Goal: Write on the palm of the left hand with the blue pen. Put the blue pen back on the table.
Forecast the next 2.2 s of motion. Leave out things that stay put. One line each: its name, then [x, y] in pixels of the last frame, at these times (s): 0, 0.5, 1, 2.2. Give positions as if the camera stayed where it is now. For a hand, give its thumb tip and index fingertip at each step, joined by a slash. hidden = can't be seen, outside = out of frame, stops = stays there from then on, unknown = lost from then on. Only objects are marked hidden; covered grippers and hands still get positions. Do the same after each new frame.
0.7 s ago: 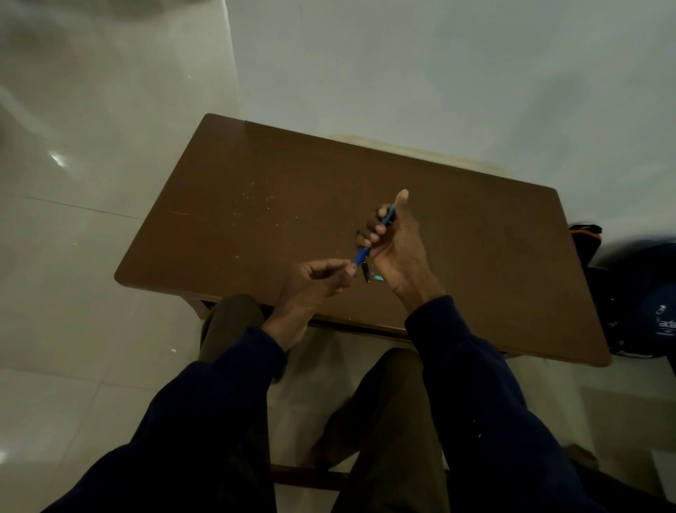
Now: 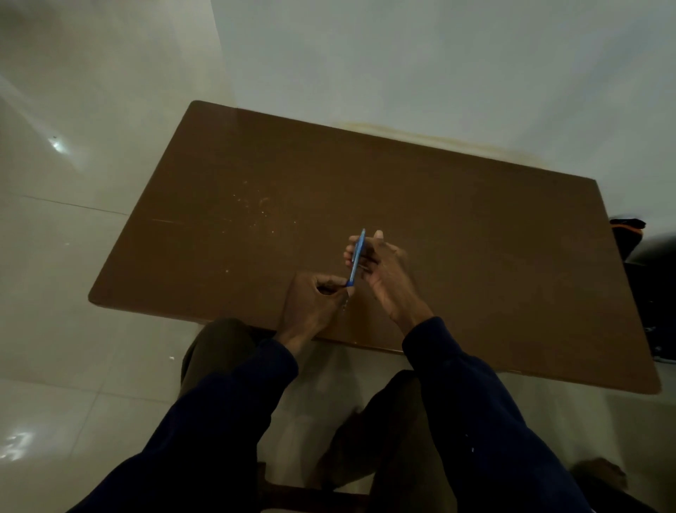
blue pen: [355, 264] [341, 258] stops
left hand: [352, 288]/[349, 281] [342, 272]/[339, 266] [342, 273]/[337, 269] [341, 272]/[337, 271]
right hand: [376, 237]/[353, 246] [384, 263]/[381, 262] [369, 265]/[372, 271] [367, 263]/[370, 276]

